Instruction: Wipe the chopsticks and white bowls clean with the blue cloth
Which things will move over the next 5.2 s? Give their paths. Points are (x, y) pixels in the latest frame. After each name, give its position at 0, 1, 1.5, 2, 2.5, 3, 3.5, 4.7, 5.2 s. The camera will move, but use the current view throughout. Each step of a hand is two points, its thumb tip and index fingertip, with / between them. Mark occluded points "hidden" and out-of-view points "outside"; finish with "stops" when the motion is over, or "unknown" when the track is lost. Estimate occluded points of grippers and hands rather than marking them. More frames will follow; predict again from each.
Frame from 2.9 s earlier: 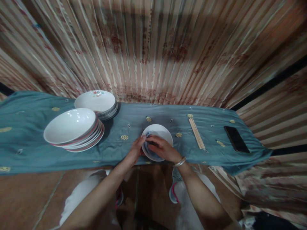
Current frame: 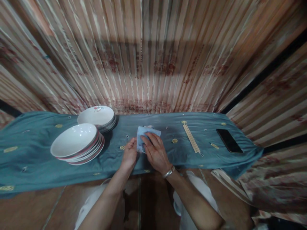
small white bowl with blue flower: (145, 139) (147, 139) (151, 138) (152, 142) (147, 143) (143, 140) (133, 137) (141, 140) (133, 136)
blue cloth: (146, 137) (156, 127) (152, 130) (149, 133) (145, 137) (157, 137) (140, 143) (156, 134) (144, 142)
left hand: (143, 141)/(141, 141) (143, 139)/(142, 142) (145, 140)/(144, 142) (152, 144)/(152, 143) (150, 145)/(150, 145) (135, 133)/(136, 133) (125, 132)/(128, 129) (129, 133)/(134, 133) (120, 132)/(125, 127)
right hand: (143, 147)/(139, 137) (156, 130)/(153, 124) (158, 131)/(148, 135) unknown

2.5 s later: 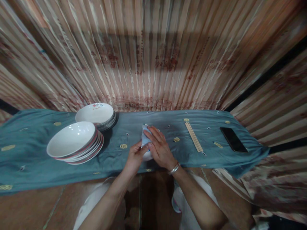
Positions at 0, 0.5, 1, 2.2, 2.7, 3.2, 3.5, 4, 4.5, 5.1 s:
small white bowl with blue flower: (148, 143) (144, 139) (134, 136) (142, 140) (134, 135) (141, 135) (145, 141) (146, 142) (137, 136) (133, 135)
blue cloth: (146, 136) (159, 137) (141, 142) (158, 133) (145, 142) (138, 141) (144, 140) (160, 131) (150, 137) (139, 146)
left hand: (152, 146)/(152, 145) (136, 132)/(136, 132) (126, 131)/(128, 128) (129, 132)/(134, 132) (120, 131)/(125, 125) (136, 132)/(137, 135) (140, 136)/(140, 146) (139, 136)/(141, 139) (124, 130)/(130, 125) (119, 130)/(126, 124)
right hand: (150, 144)/(145, 132) (160, 133)/(153, 131) (139, 155)/(142, 140) (158, 133)/(151, 130) (139, 155)/(147, 138) (138, 153)/(133, 141) (143, 145)/(143, 130) (157, 132)/(152, 125) unknown

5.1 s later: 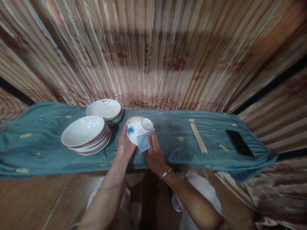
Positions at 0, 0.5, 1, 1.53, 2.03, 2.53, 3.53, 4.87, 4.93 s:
small white bowl with blue flower: (140, 130) (143, 132) (148, 135) (155, 140) (147, 134) (144, 134) (145, 136) (141, 134) (141, 134)
blue cloth: (144, 141) (141, 141) (147, 138) (166, 130) (165, 135) (165, 133) (150, 136) (148, 140) (148, 140)
left hand: (127, 125)/(133, 120) (134, 126)/(139, 127) unknown
right hand: (147, 149)/(145, 136) (145, 148)/(137, 139) (150, 140)/(145, 130) (164, 130)/(157, 130) (163, 133)/(159, 135) (165, 134)/(162, 133) (152, 143)/(152, 129) (155, 144)/(150, 137) (154, 145)/(149, 137)

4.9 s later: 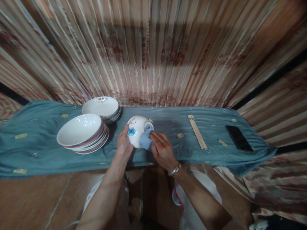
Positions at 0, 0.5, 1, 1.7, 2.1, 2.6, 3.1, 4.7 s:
small white bowl with blue flower: (140, 132) (146, 132) (148, 132) (146, 131) (148, 133) (143, 133) (141, 130) (151, 132)
blue cloth: (147, 138) (145, 137) (155, 136) (154, 136) (156, 136) (152, 132) (144, 139) (148, 136)
left hand: (128, 124)/(133, 123) (140, 125)/(142, 127) (143, 129)/(145, 133) (142, 127)/(145, 131) (144, 127)/(146, 129) (137, 123)/(140, 126) (134, 125)/(137, 129) (145, 129)/(147, 132)
right hand: (153, 143)/(147, 135) (153, 139)/(147, 129) (160, 131)/(157, 136) (155, 139)/(153, 141) (160, 135)/(159, 132) (152, 143)/(150, 134) (146, 152)/(141, 139) (152, 147)/(147, 133)

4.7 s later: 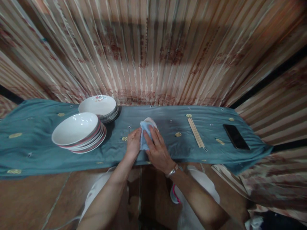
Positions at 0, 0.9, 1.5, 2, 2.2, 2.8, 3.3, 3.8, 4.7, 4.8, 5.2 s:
small white bowl with blue flower: (149, 131) (141, 131) (139, 131) (139, 130) (143, 129) (148, 132) (149, 136) (144, 131) (141, 131) (140, 131) (143, 130)
blue cloth: (145, 135) (157, 130) (146, 137) (148, 134) (146, 134) (142, 135) (158, 128) (156, 129) (149, 132) (149, 133) (141, 134)
left hand: (143, 128)/(145, 131) (129, 123)/(134, 123) (130, 122)/(135, 123) (132, 123)/(136, 124) (138, 124)/(141, 126) (142, 131)/(144, 131) (143, 128)/(145, 132) (132, 125)/(137, 121) (131, 123)/(136, 123) (130, 123)/(135, 123) (134, 124)/(138, 125)
right hand: (150, 146)/(144, 132) (147, 141)/(149, 127) (148, 140)/(147, 126) (149, 141)/(150, 126) (148, 142)/(150, 124) (144, 143)/(140, 130) (162, 125)/(157, 119) (155, 134)/(159, 122) (151, 138)/(149, 127) (150, 139)/(148, 128) (147, 142)/(143, 129)

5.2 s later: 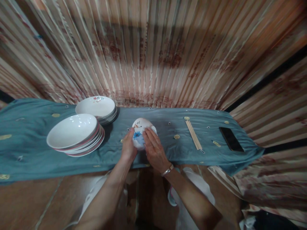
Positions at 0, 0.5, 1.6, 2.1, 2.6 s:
small white bowl with blue flower: (143, 133) (147, 137) (149, 131) (152, 133) (157, 137)
blue cloth: (141, 137) (147, 134) hidden (167, 150) (179, 137)
left hand: (134, 126)/(137, 127) (146, 133)/(147, 137) (153, 138)/(155, 138) (160, 143)/(160, 145) (160, 152)/(161, 152)
right hand: (147, 145)/(143, 132) (151, 138)/(147, 126) unknown

